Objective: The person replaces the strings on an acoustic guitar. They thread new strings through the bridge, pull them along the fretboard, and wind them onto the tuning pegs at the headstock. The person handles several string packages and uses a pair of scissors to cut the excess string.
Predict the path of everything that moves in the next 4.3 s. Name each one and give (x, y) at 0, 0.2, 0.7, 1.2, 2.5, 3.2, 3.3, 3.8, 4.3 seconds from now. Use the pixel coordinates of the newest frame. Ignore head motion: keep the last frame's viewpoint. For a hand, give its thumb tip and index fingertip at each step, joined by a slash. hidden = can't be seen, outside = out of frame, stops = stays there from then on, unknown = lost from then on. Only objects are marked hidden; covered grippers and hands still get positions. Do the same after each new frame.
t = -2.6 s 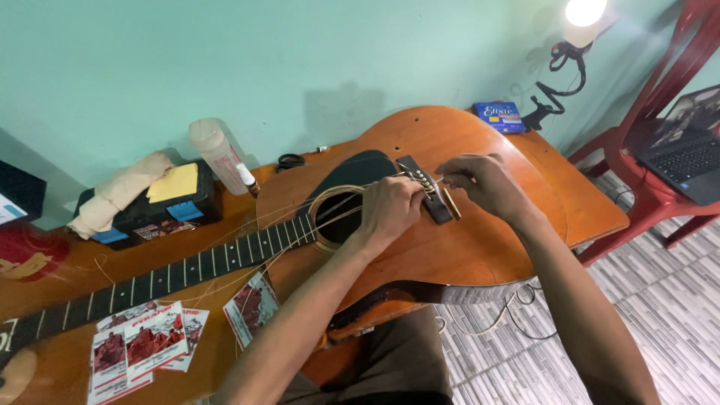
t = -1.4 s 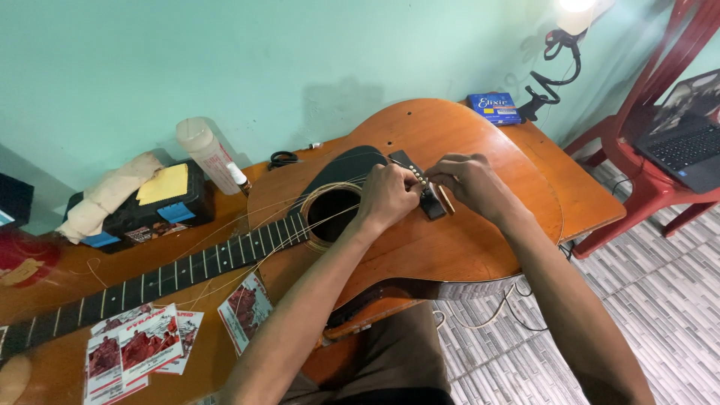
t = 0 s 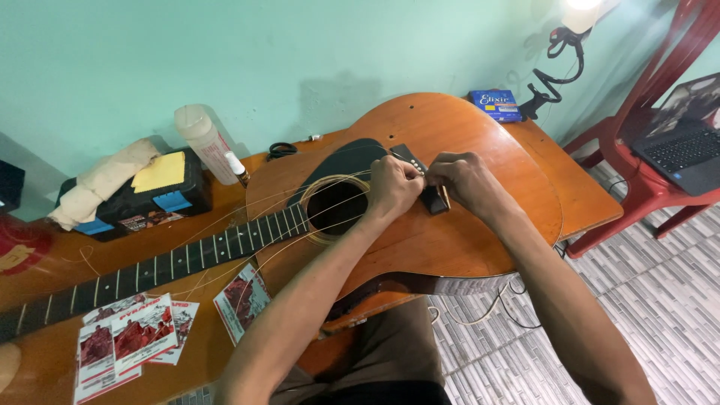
thick bronze guitar string: (326, 223) (327, 225) (325, 225) (320, 213) (316, 242) (312, 239) (311, 239) (310, 241) (306, 249)
left hand: (421, 181)/(426, 182) (420, 181)/(426, 183) (408, 181)/(418, 186) (410, 179)/(425, 183) (409, 178)/(424, 180) (406, 180)/(416, 184) (402, 183)/(414, 187) (407, 185)/(415, 192) (369, 216)/(373, 224)
right hand: (431, 178)/(431, 186) (434, 178)/(433, 187) (439, 180)/(432, 189) (439, 179)/(433, 184) (436, 179)/(431, 172) (434, 180)/(435, 168) (431, 177)/(434, 167) (440, 173)/(441, 167) (447, 162)/(448, 152)

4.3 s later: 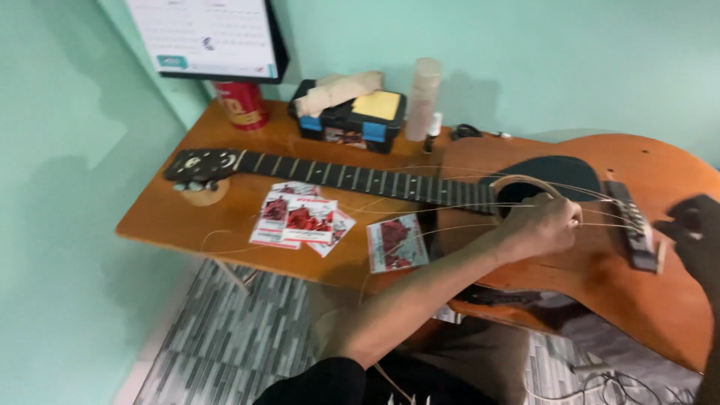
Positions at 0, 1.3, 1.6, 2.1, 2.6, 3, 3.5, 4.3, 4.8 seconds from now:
red and white string packets: (304, 220) (305, 215) (329, 219) (349, 217) (361, 218) (357, 216) (373, 221) (390, 245) (513, 244)
thick bronze guitar string: (489, 227) (439, 220) stops
left hand: (569, 230)/(568, 240) (307, 227)/(298, 206) (317, 236)/(316, 206) (339, 222)/(332, 206) (343, 237)/(338, 194) (345, 239)/(341, 191) (353, 242)/(353, 224) (388, 215)/(393, 211) (377, 212)/(380, 208)
right hand: (657, 224)/(666, 214) (381, 262)/(370, 239) (358, 244)/(354, 229) (345, 236)/(363, 201) (344, 240)/(385, 202) (340, 232)/(369, 200) (367, 229)/(396, 206) (368, 263)/(405, 224) (507, 255)/(543, 213)

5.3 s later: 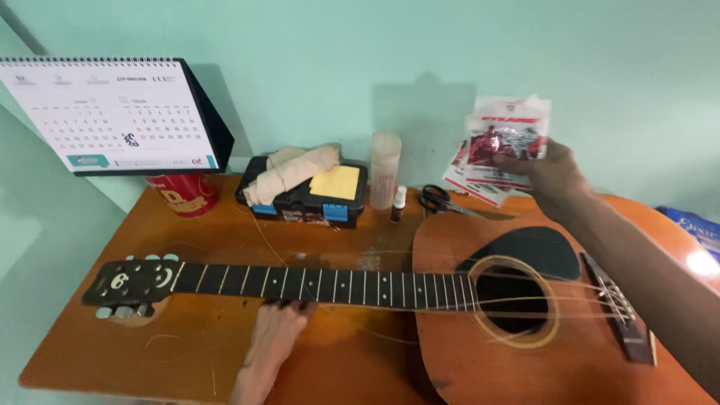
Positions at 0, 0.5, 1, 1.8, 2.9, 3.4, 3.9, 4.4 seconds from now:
red and white string packets: (503, 146) (434, 185) (422, 198) stops
thick bronze guitar string: (416, 312) (416, 312) (416, 312) (416, 312) (470, 327) (404, 345) stops
left hand: (288, 321)/(308, 304) (299, 327)/(307, 314) (304, 315)/(298, 327) (328, 338)/(298, 314) (452, 329)/(444, 318) (331, 311)/(329, 273) (103, 285)/(104, 278) (109, 267)/(112, 260)
right hand: (494, 165)/(503, 156) (437, 197)/(459, 192) (428, 204)/(449, 195) (617, 265)/(603, 242) (530, 329)/(527, 325) (464, 347)/(469, 326) (467, 325)/(495, 330) (468, 325)/(488, 330)

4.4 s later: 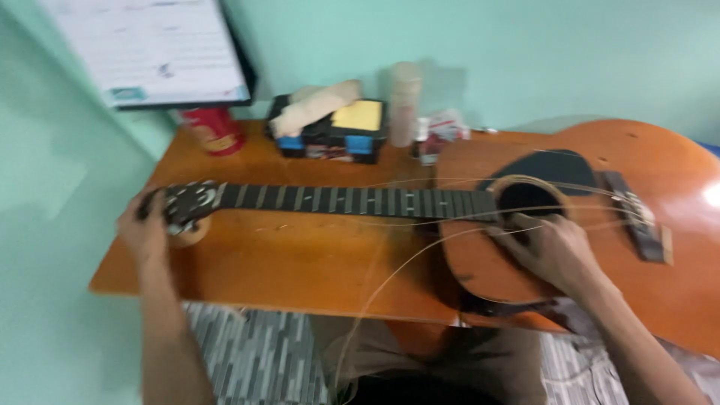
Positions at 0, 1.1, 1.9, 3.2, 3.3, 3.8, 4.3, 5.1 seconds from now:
acoustic guitar: (546, 210) (560, 215) (635, 231) (660, 232) stops
thick bronze guitar string: (439, 241) (439, 241) (439, 241) (439, 241) (509, 249) (516, 279) (537, 319) (554, 365)
tan round neck rest: (189, 231) (200, 231) (248, 233) (264, 234) stops
left hand: (157, 195)/(158, 189) (168, 197)/(167, 191) (225, 199)/(220, 189) (237, 203)/(212, 192) (240, 215)/(211, 206) (466, 288)/(474, 287) (478, 286)/(469, 265) (532, 216)/(522, 187)
right hand: (493, 232)/(512, 240) (408, 227)/(389, 183) (470, 238)/(454, 192) (496, 239)/(484, 194) (496, 233)/(493, 197) (497, 273)/(525, 279) (520, 303)/(541, 318) (527, 363)/(568, 358)

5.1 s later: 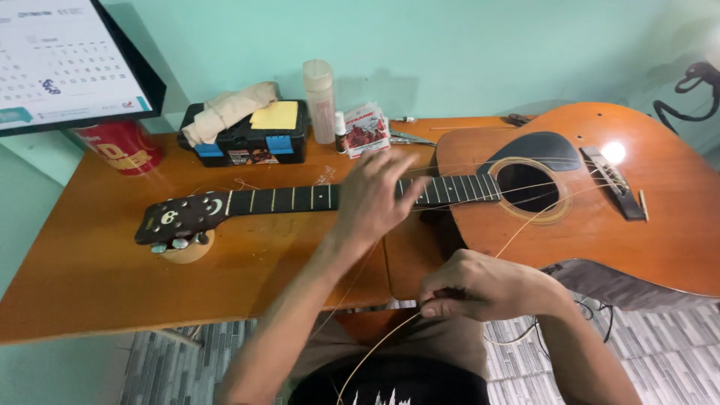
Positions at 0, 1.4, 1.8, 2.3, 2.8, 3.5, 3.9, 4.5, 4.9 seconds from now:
thick bronze guitar string: (422, 312) (391, 249) (346, 181) (293, 186) (223, 225) (216, 210) (184, 209) (143, 231) (136, 252)
thin guitar string: (450, 163) (427, 134) (414, 147) (424, 163) stops
left hand: (425, 189)/(418, 165) (325, 127)/(320, 118) (324, 124)/(324, 118) (284, 190)/(290, 197) (217, 230)/(223, 206) (189, 223)/(187, 208) (192, 218)/(186, 200) (187, 224)/(195, 221) (189, 237)/(192, 239)
right hand: (419, 319)/(455, 308) (395, 255)/(409, 257) (368, 181)/(370, 190) (361, 170)/(368, 182) (280, 207)/(284, 213) (252, 201)/(258, 200) (215, 211)/(218, 208) (195, 217)/(185, 216) (191, 232)/(187, 232)

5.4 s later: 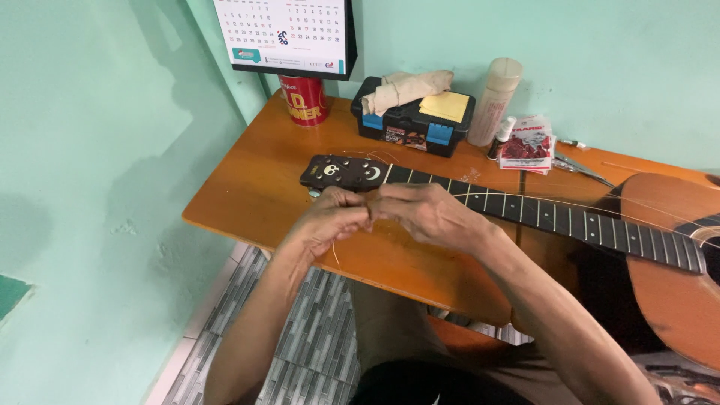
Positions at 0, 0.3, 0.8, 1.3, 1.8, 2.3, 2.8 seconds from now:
thick bronze guitar string: (371, 208) (386, 194) (391, 193) (400, 203) (415, 179) (379, 181) (366, 179)
left hand: (368, 218)/(367, 221) (366, 208)/(373, 209) (361, 206)/(374, 201) (374, 217)/(385, 211) (362, 207)/(374, 200) (367, 190)/(378, 182) (359, 183)/(366, 178)
right hand: (386, 207)/(381, 217) (404, 191)/(399, 187) (416, 183)/(405, 184) (441, 183)/(422, 195) (474, 165)/(457, 167) (384, 180)/(378, 178) (370, 171)/(361, 171)

